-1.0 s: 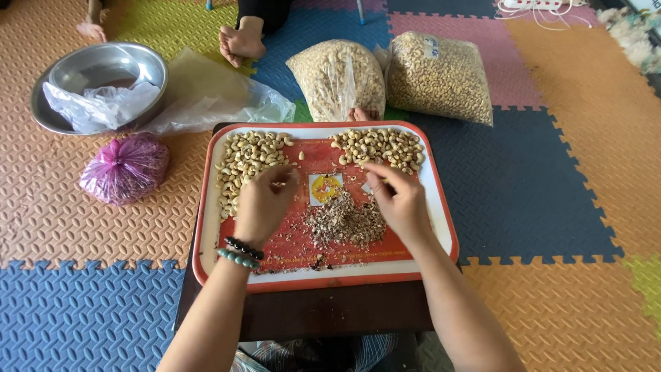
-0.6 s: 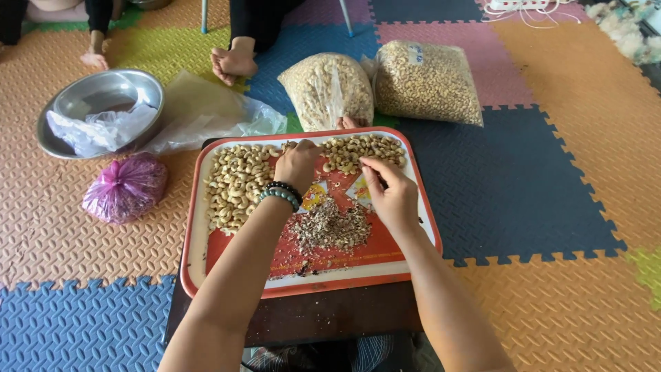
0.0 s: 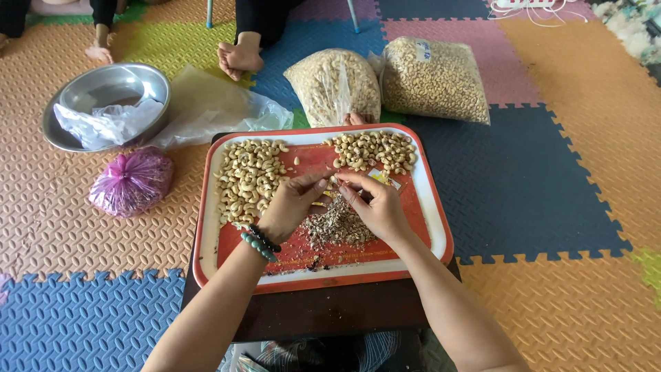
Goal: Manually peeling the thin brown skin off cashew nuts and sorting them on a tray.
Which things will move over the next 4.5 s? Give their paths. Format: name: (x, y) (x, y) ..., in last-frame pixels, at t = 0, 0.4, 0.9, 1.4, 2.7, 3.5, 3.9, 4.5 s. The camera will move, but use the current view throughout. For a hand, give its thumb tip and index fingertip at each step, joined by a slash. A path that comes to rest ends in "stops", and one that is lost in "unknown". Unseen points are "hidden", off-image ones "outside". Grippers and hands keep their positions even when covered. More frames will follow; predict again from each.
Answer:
cashew nut: (334, 180) (325, 188) (320, 189) (318, 190) (318, 192) (318, 195) (317, 198) (315, 192)
left hand: (326, 182)/(330, 173) (318, 195)/(320, 182) (319, 195)/(320, 191) (318, 198)/(316, 186) (310, 194)/(312, 182) (310, 192)/(316, 191) (312, 193)/(318, 193) (305, 190)/(311, 190)
right hand: (341, 185)/(337, 173) (330, 193)/(328, 179) (331, 196)/(321, 185) (326, 197)/(321, 181) (328, 198)/(322, 190) (327, 198)/(319, 186) (327, 200)/(317, 187) (330, 198)/(323, 187)

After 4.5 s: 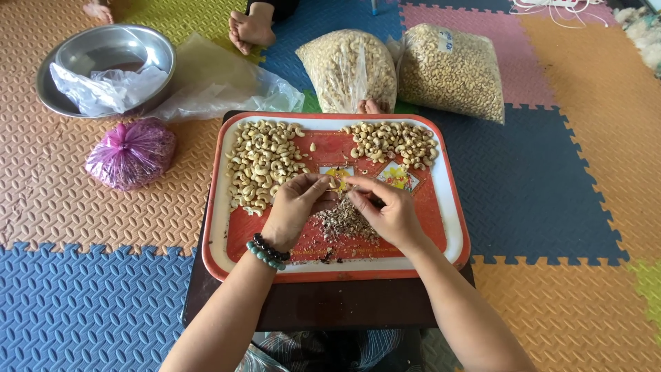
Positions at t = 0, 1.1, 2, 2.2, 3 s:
left hand: (324, 180)/(329, 180) (339, 191)/(332, 174) (336, 190)/(334, 176) (334, 191)/(334, 177) (351, 154)/(350, 144)
right hand: (352, 192)/(345, 179) (348, 196)/(344, 180) (349, 191)/(344, 178) (350, 189)/(342, 178) (400, 156)/(402, 141)

